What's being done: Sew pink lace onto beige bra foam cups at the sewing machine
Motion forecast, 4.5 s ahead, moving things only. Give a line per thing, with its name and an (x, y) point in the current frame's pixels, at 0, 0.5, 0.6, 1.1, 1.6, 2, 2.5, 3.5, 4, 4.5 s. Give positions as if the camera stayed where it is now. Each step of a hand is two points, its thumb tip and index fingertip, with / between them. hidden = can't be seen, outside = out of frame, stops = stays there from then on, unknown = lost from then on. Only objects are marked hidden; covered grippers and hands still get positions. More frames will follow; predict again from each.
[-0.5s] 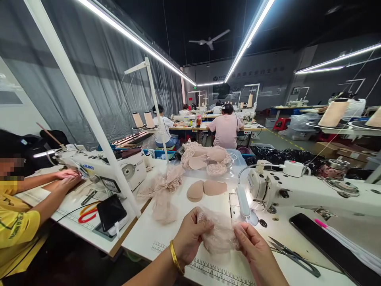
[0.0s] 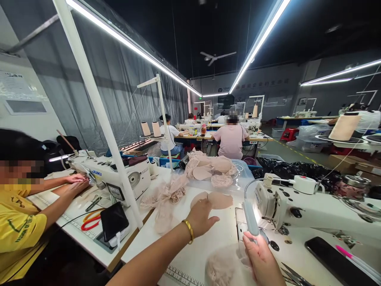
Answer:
pink lace piece: (232, 259) (237, 263) (238, 264) (241, 277) (241, 277) (241, 277) outside (234, 208) (234, 207) (235, 203)
beige foam bra cup: (221, 200) (221, 200) (221, 200) (225, 198) (224, 199) (231, 281) (236, 283) (242, 235) (241, 232) (243, 226)
left hand: (217, 220)/(215, 210) (220, 197)/(221, 195) (216, 195)/(219, 196) (222, 207)/(222, 199) (221, 196)/(221, 199) (224, 261)/(221, 269) outside/(254, 283) (241, 246)/(238, 247) (252, 253)/(244, 247) (254, 245)/(247, 240)

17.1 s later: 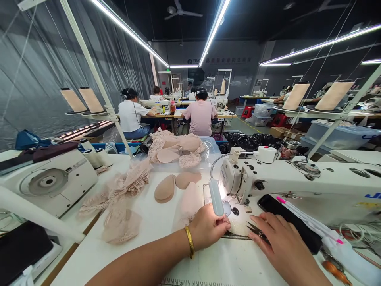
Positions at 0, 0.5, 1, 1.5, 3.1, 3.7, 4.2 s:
black thread snips: (258, 232) (254, 226) (243, 226) (257, 229) hidden hidden hidden
left hand: (227, 226)/(221, 232) (228, 225)/(225, 231) (228, 227)/(227, 229) (224, 223)/(223, 224) (218, 208)/(216, 215) stops
right hand: (251, 230)/(252, 225) (254, 226)/(259, 238) (233, 221)/(236, 232) (243, 226)/(249, 236) unknown

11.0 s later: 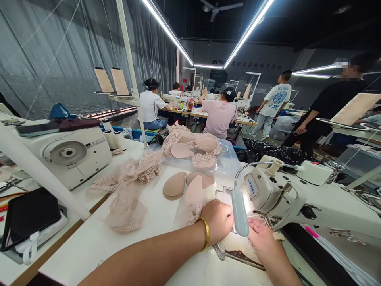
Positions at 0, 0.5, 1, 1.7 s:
left hand: (231, 218)/(225, 222) (231, 218)/(225, 222) (231, 218)/(225, 224) (227, 226)/(223, 224)
right hand: (240, 219)/(239, 223) (239, 219)/(240, 225) (240, 221)/(244, 229) (253, 228)/(252, 224)

